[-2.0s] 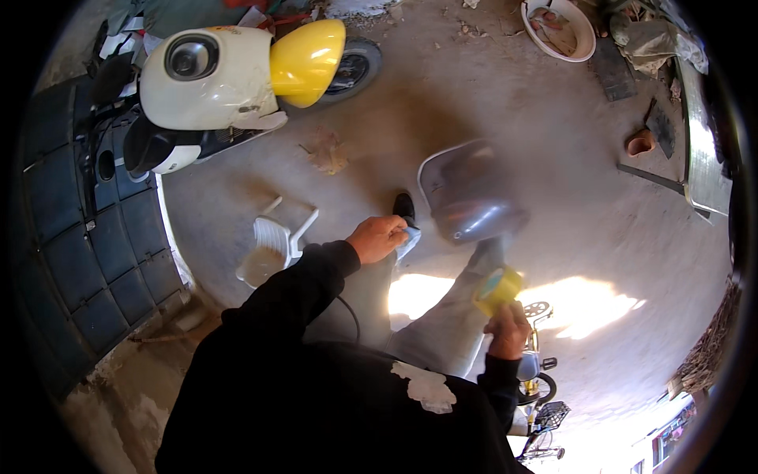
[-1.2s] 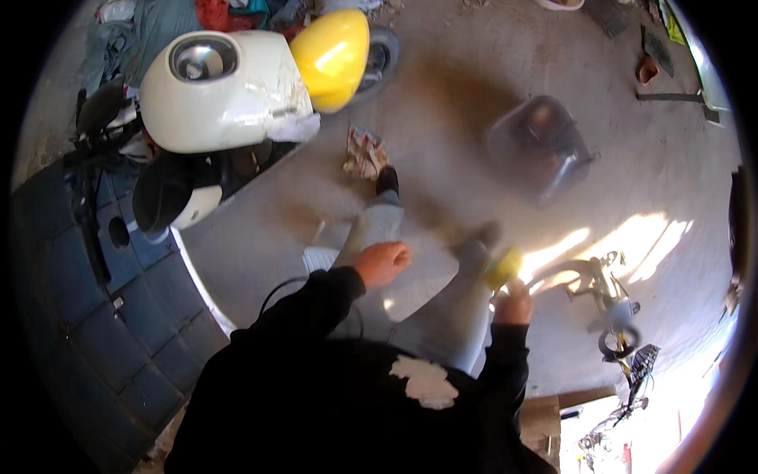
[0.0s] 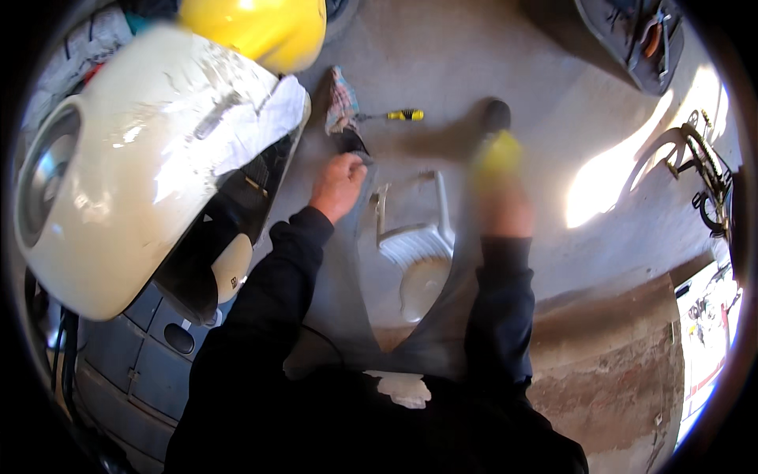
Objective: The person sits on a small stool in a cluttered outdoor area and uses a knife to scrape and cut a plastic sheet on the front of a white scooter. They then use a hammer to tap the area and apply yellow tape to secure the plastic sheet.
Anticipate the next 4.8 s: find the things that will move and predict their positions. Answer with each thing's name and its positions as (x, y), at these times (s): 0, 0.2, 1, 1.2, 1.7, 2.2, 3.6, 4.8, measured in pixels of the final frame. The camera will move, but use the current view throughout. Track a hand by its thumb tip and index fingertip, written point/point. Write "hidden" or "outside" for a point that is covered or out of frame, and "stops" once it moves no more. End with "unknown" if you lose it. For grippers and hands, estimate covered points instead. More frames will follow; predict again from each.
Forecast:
roll of yellow tape: (497, 159) (466, 147) (476, 97) (451, 100) (393, 165) (350, 185) (350, 178) (338, 214)
left hand: (362, 169)/(357, 162) (343, 163)/(340, 160) (392, 159)/(394, 134) (377, 172)/(376, 146) (374, 187)/(366, 163) (352, 202)/(350, 189) (348, 193)/(344, 181) (314, 220)/(322, 206)
right hand: (503, 174)/(498, 168) (473, 158)/(472, 154) (497, 115)/(492, 104) (472, 120)/(468, 105) (406, 173)/(404, 158) (362, 186)/(355, 176) (374, 173)/(374, 169) (376, 203)/(364, 191)

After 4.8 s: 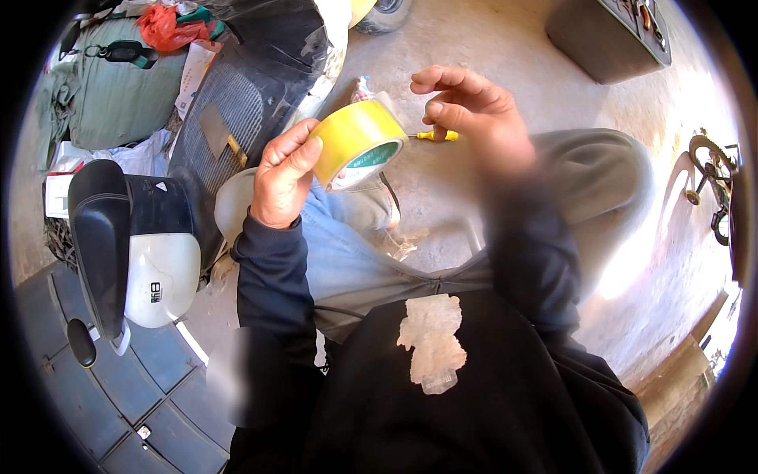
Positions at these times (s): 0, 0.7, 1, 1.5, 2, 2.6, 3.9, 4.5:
roll of yellow tape: (358, 145) (365, 171) (358, 177) (356, 192) (370, 152) (364, 162) (303, 122) (272, 96)
left hand: (314, 139)/(334, 129) (316, 138)/(355, 142) (317, 137)/(347, 155) (319, 139)/(343, 166) (326, 153)/(344, 128) (372, 201)/(351, 176) (313, 150)/(296, 124) (302, 124)/(289, 107)
right hand: (434, 111)/(420, 79) (402, 141)/(394, 126) (414, 116)/(401, 99) (391, 152)/(380, 141) (395, 126)/(392, 117) (390, 128)/(392, 122) (424, 39)/(427, 43) (415, 37)/(420, 40)

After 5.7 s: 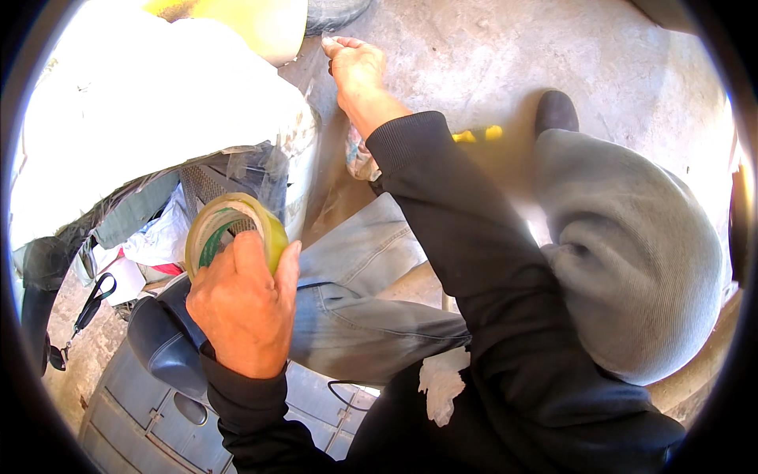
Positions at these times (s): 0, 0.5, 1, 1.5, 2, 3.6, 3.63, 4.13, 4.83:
roll of yellow tape: (236, 239) (243, 243) (262, 246) (240, 244) (232, 243) (237, 234) (237, 233) (244, 232) (246, 233)
left hand: (290, 254)/(257, 257) (300, 258)/(265, 256) (320, 259)/(288, 257) (292, 253)/(258, 255) (278, 250)/(246, 255) (270, 231)/(246, 229) (270, 231)/(247, 229) (265, 231)/(248, 228) (275, 231)/(252, 227)
right hand: (324, 45)/(330, 45) (331, 41)/(340, 39) (351, 38)/(356, 38) (329, 32)/(336, 32) (310, 47)/(315, 44) (330, 67)/(323, 71) (330, 66)/(321, 69) (298, 82)/(295, 82) (295, 94)/(300, 76)

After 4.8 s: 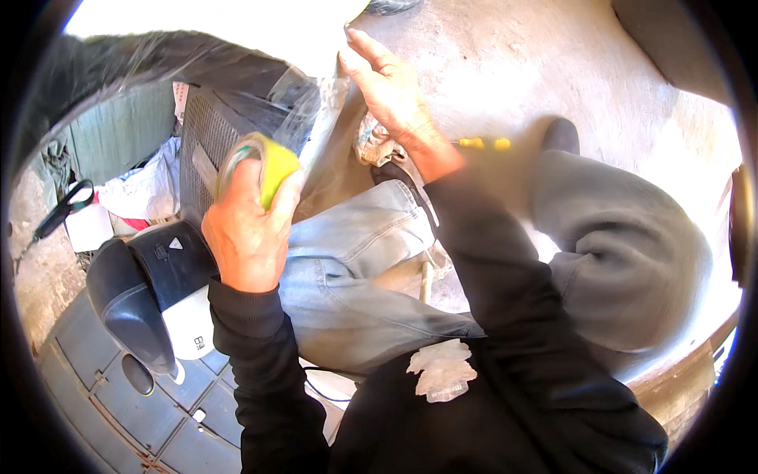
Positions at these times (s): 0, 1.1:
roll of yellow tape: (258, 173) (236, 170)
left hand: (290, 177)/(265, 169) (264, 169)/(241, 166)
right hand: (345, 54)/(346, 43) (313, 106)/(323, 48)

